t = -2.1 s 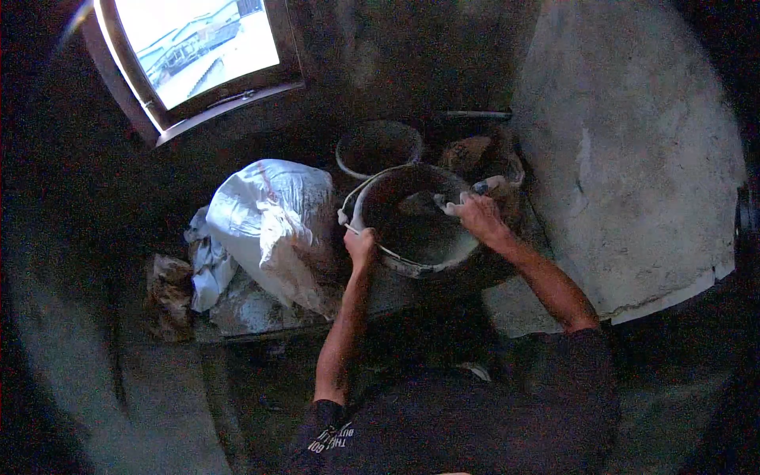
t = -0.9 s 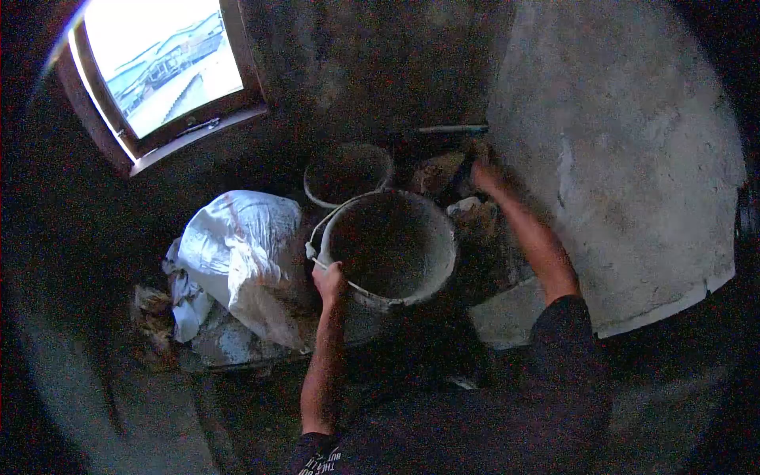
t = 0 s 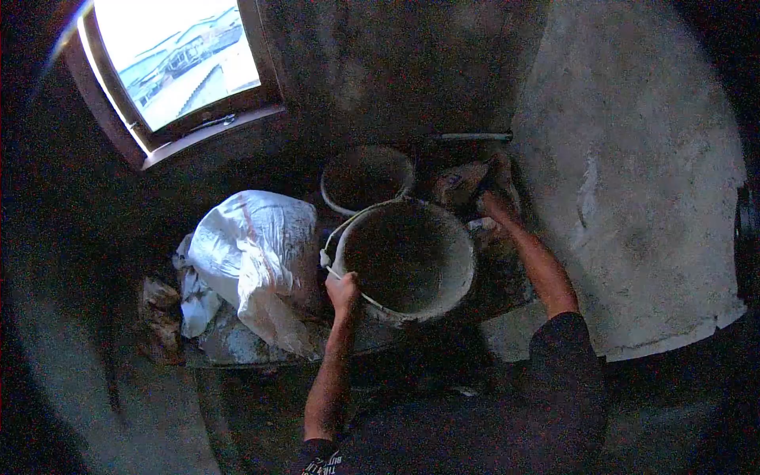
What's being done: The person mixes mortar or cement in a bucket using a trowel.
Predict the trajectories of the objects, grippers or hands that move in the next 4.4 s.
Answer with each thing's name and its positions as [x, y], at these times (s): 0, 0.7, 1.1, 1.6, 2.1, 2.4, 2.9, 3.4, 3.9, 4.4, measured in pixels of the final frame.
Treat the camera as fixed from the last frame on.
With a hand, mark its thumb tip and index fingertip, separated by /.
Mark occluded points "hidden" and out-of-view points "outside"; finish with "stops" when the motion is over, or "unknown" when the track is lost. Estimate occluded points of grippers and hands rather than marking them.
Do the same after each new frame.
metal hand trowel: [481, 199] [475, 210] [475, 211] [472, 211] [478, 200] [494, 194] [511, 198] [459, 238] [419, 279] [425, 271]
right hand: [485, 200]/[487, 195] [480, 202]/[474, 200] [482, 207]/[474, 206] [481, 210]/[475, 210] [479, 202]/[478, 203] [515, 205]/[502, 192] [519, 209]/[527, 205] [493, 258]/[489, 244] [441, 282]/[433, 270] [449, 271]/[450, 269]

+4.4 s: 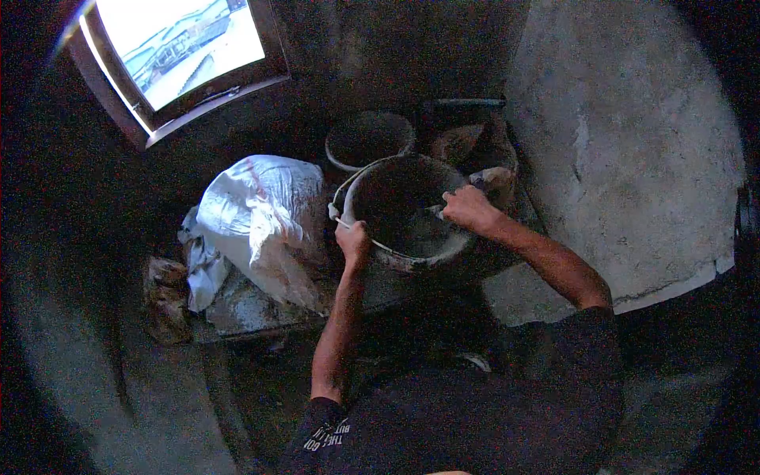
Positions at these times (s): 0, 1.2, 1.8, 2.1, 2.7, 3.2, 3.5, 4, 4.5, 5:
metal hand trowel: [431, 215] [430, 203] [425, 226] [432, 212] [415, 214] [427, 207] [423, 203] [410, 220] [430, 200] [442, 213]
right hand: [454, 213]/[454, 212] [451, 209]/[453, 206] [445, 225]/[447, 224] [454, 212]/[456, 211] [432, 214]/[430, 212] [445, 211]/[445, 210] [440, 211]/[441, 211] [430, 223]/[428, 220] [451, 205]/[451, 203] [459, 216]/[459, 212]

